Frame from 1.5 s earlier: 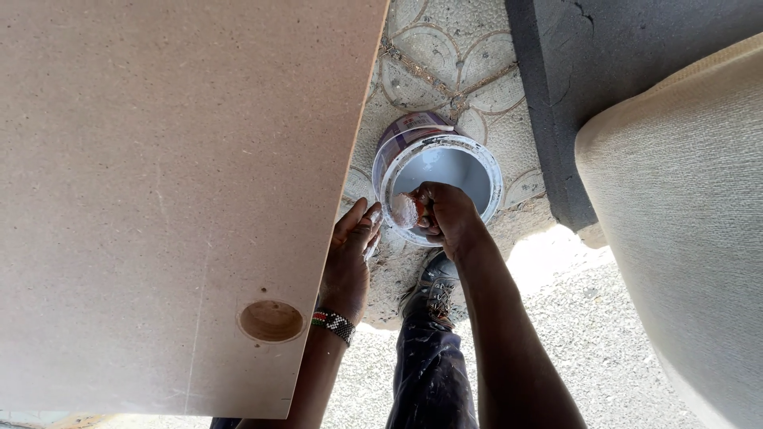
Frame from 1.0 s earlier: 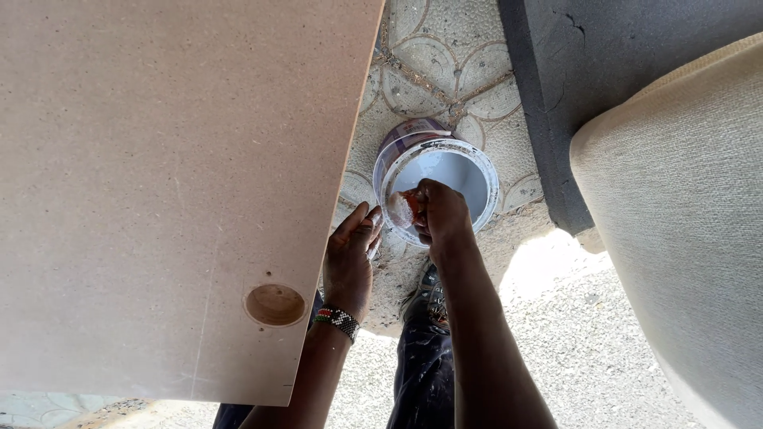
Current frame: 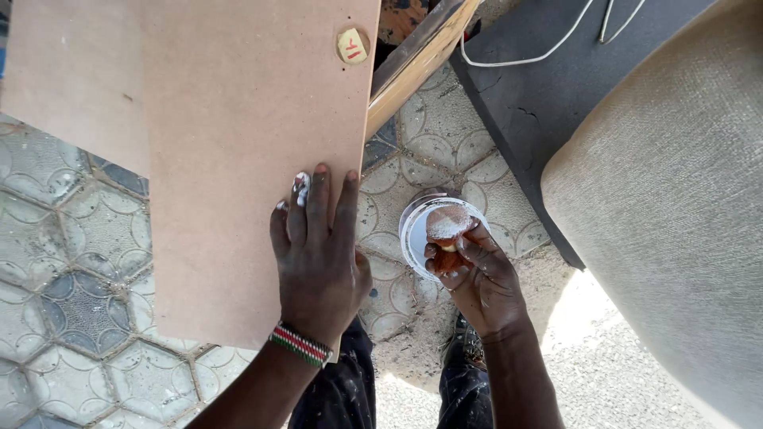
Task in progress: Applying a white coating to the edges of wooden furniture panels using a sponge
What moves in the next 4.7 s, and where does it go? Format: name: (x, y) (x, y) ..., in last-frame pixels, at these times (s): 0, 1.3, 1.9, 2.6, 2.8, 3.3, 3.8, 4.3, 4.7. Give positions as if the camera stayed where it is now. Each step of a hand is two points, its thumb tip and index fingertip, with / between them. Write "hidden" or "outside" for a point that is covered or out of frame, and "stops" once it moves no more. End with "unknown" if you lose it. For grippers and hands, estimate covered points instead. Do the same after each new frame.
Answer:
orange sponge with white coating: (448, 234) (394, 282) (390, 239) (367, 245) (393, 339) (397, 223) (405, 313) (396, 217) (396, 255)
wooden panel with two round hinge holes: (256, 143) (250, 124) (245, 127) (262, 148) (260, 150) (258, 154) (262, 141) (261, 136) (264, 132)
left hand: (345, 248)/(347, 175) (321, 124)/(247, 77) (315, 124)/(240, 77) (316, 134)/(236, 86) (317, 133)/(236, 87) (321, 128)/(252, 93) (328, 122)/(254, 79) stops
right hand: (462, 243)/(452, 216) (389, 288)/(386, 277) (388, 234)/(391, 239) (376, 259)/(363, 249) (397, 354)/(393, 346) (404, 228)/(405, 217) (401, 313)/(401, 302) (401, 207)/(403, 211) (402, 245)/(395, 249)

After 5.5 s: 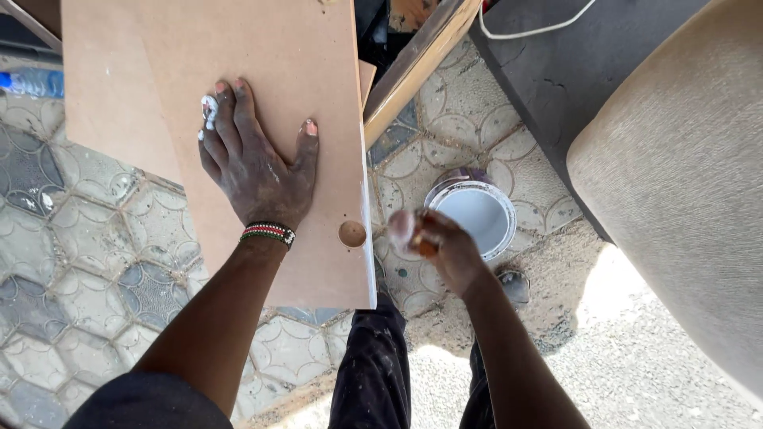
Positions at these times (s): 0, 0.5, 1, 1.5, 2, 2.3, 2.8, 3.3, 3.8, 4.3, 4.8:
orange sponge with white coating: (408, 232) (405, 240) (377, 321) (397, 222) (395, 225) (382, 273) (359, 269) (400, 156) (398, 197) (457, 228) (466, 185)
wooden panel with two round hinge holes: (262, 119) (299, 165) (294, 156) (293, 163) (287, 158) (284, 153) (289, 163) (290, 166) (291, 152) (299, 151) (304, 152)
left hand: (311, 125)/(242, 87) (346, 176)/(287, 134) (333, 102)/(267, 54) (335, 109)/(269, 64) (339, 108)/(271, 61) (334, 108)/(265, 61) (335, 105)/(266, 61) (333, 113)/(268, 64) (345, 101)/(268, 51) (363, 101)/(312, 49) (459, 245)/(439, 224)
right hand: (425, 224)/(413, 210) (412, 234)/(394, 218) (374, 307)/(382, 326) (394, 223)/(399, 223) (396, 219)/(396, 222) (381, 271)/(384, 277) (360, 283)/(346, 273) (395, 159)/(401, 155) (395, 196)/(398, 201) (463, 236)/(464, 228) (464, 181)/(467, 193)

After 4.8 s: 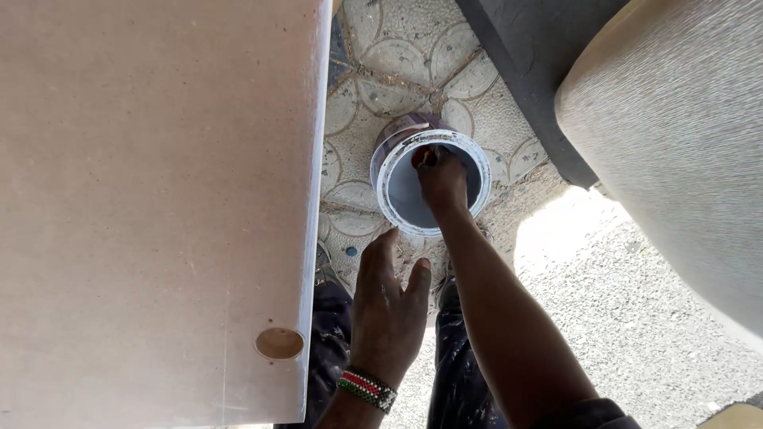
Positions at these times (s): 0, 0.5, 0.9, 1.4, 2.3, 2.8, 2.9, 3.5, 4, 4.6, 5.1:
orange sponge with white coating: (424, 157) (417, 184) (411, 206) (405, 204) (386, 226) (320, 186) (298, 273) (305, 242) (280, 299) (272, 327) outside
wooden panel with two round hinge holes: (155, 179) (155, 179) (155, 179) (155, 179) (116, 186) (121, 198) (114, 197) (102, 207) (99, 201) (98, 197) (104, 194)
left hand: (420, 265)/(392, 233) (410, 265)/(382, 234) (408, 261)/(386, 236) (406, 273)/(383, 244) (259, 230)/(252, 119) (176, 75)/outside (178, 75)/outside (151, 91)/outside (173, 94)/outside (178, 92)/outside (188, 100)/outside
right hand: (420, 155)/(428, 166) (434, 178)/(421, 182) (419, 204)/(414, 198) (415, 187)/(401, 192) (414, 236)/(390, 206) (316, 213)/(324, 193) (297, 287)/(307, 268) (307, 239)/(301, 229) (280, 313)/(288, 302) (276, 337)/(279, 321) outside

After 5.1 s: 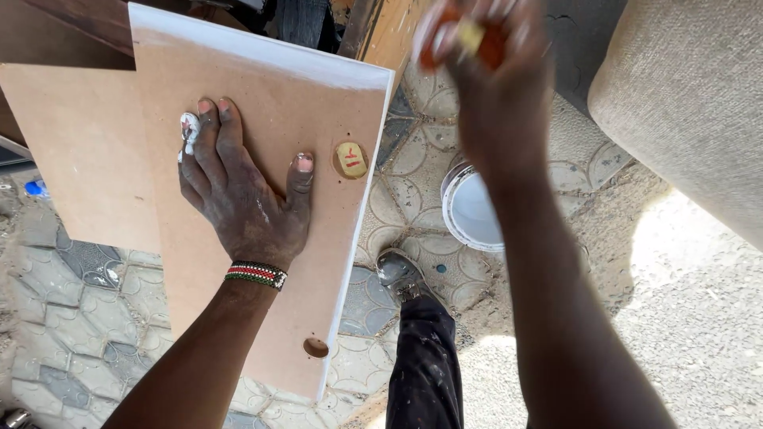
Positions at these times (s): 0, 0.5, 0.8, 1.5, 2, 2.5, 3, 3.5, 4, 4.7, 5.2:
orange sponge with white coating: (451, 39) (393, 194) (378, 139) (404, 117) (414, 86) (408, 143) (415, 172) (371, 218) (377, 218) (363, 254) (375, 224)
left hand: (309, 153)/(227, 108) (304, 151)/(221, 108) (310, 153)/(229, 108) (304, 147)/(228, 107) (300, 141)/(223, 101) (297, 138)/(222, 94) (299, 139)/(224, 96) (293, 140)/(221, 100) (288, 141)/(212, 104) (296, 141)/(218, 103) (302, 147)/(215, 113)
right hand: (446, 46)/(471, 25) (390, 192)/(394, 188) (368, 147)/(382, 116) (403, 124)/(419, 124) (431, 92)/(413, 63) (423, 137)/(406, 130) (421, 188)/(424, 160) (369, 212)/(357, 219) (374, 222)/(387, 220) (359, 241)/(349, 247) (373, 224)/(389, 221)

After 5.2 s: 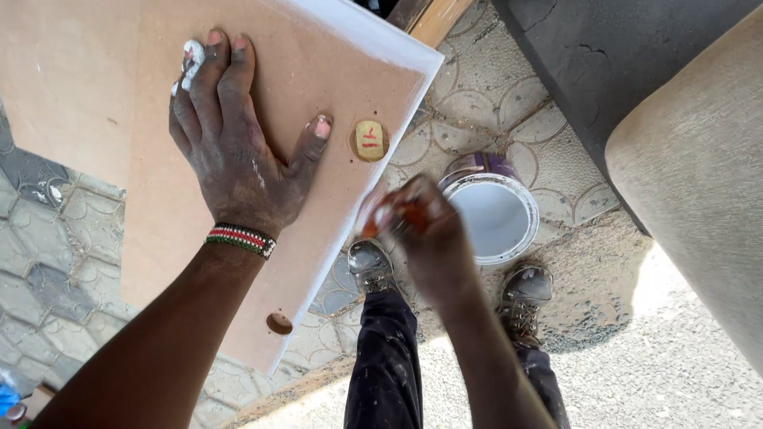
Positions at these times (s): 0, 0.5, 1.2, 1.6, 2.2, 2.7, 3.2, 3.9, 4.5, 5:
orange sponge with white coating: (384, 217) (452, 94) (344, 312) (311, 354) (400, 287) (482, 213) (477, 231) (470, 240) (452, 238) (372, 315)
wooden panel with two round hinge holes: (242, 185) (243, 182) (262, 182) (250, 181) (305, 211) (305, 211) (305, 211) (305, 211) (305, 211) (248, 120)
left hand: (331, 113)/(243, 44) (343, 120)/(251, 40) (358, 117)/(259, 49) (357, 115)/(257, 55) (375, 381)/(356, 330) (442, 302)/(450, 280) (432, 295)/(449, 281) (428, 295)/(448, 281) unknown
right hand: (381, 217)/(399, 218) (475, 102)/(462, 73) (350, 309)/(335, 297) (310, 332)/(288, 337) (413, 283)/(397, 272) (478, 215)/(487, 221) (496, 218)/(482, 226) (479, 225)/(484, 236) (468, 242)/(462, 225) (366, 309)/(371, 306)

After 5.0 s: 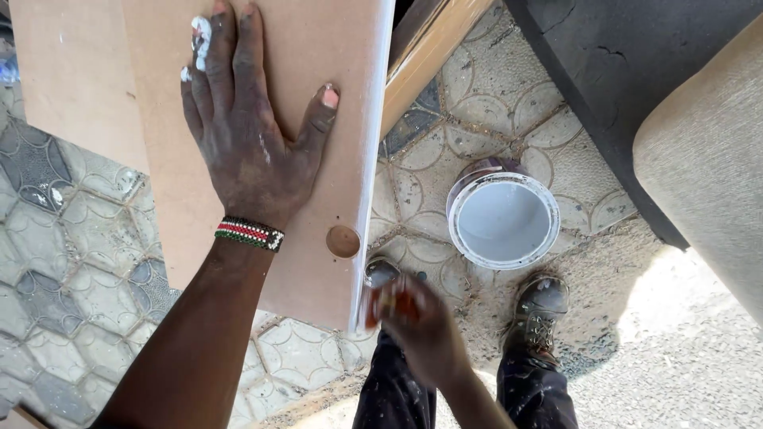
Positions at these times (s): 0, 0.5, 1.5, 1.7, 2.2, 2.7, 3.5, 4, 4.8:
orange sponge with white coating: (386, 305) (404, 143) (377, 329) (398, 135) (383, 321) (372, 293) (398, 195) (375, 266) (371, 282)
wooden panel with two round hinge holes: (256, 101) (256, 105) (257, 109) (256, 103) (261, 107) (258, 103) (268, 106) (269, 109) (269, 118)
left hand: (337, 85)/(250, 18) (336, 96)/(254, 30) (330, 93)/(243, 26) (330, 99)/(246, 32) (332, 102)/(247, 33) (332, 100)/(250, 32) (343, 122)/(268, 51) (344, 125)/(264, 53) (344, 132)/(266, 63)
right hand: (380, 297)/(385, 296) (402, 154)/(412, 147) (384, 340)/(383, 321) (406, 154)/(404, 138) (387, 318)/(379, 305) (385, 289)/(373, 296) (419, 185)/(403, 168) (376, 246)/(372, 249) (373, 262)/(376, 266)

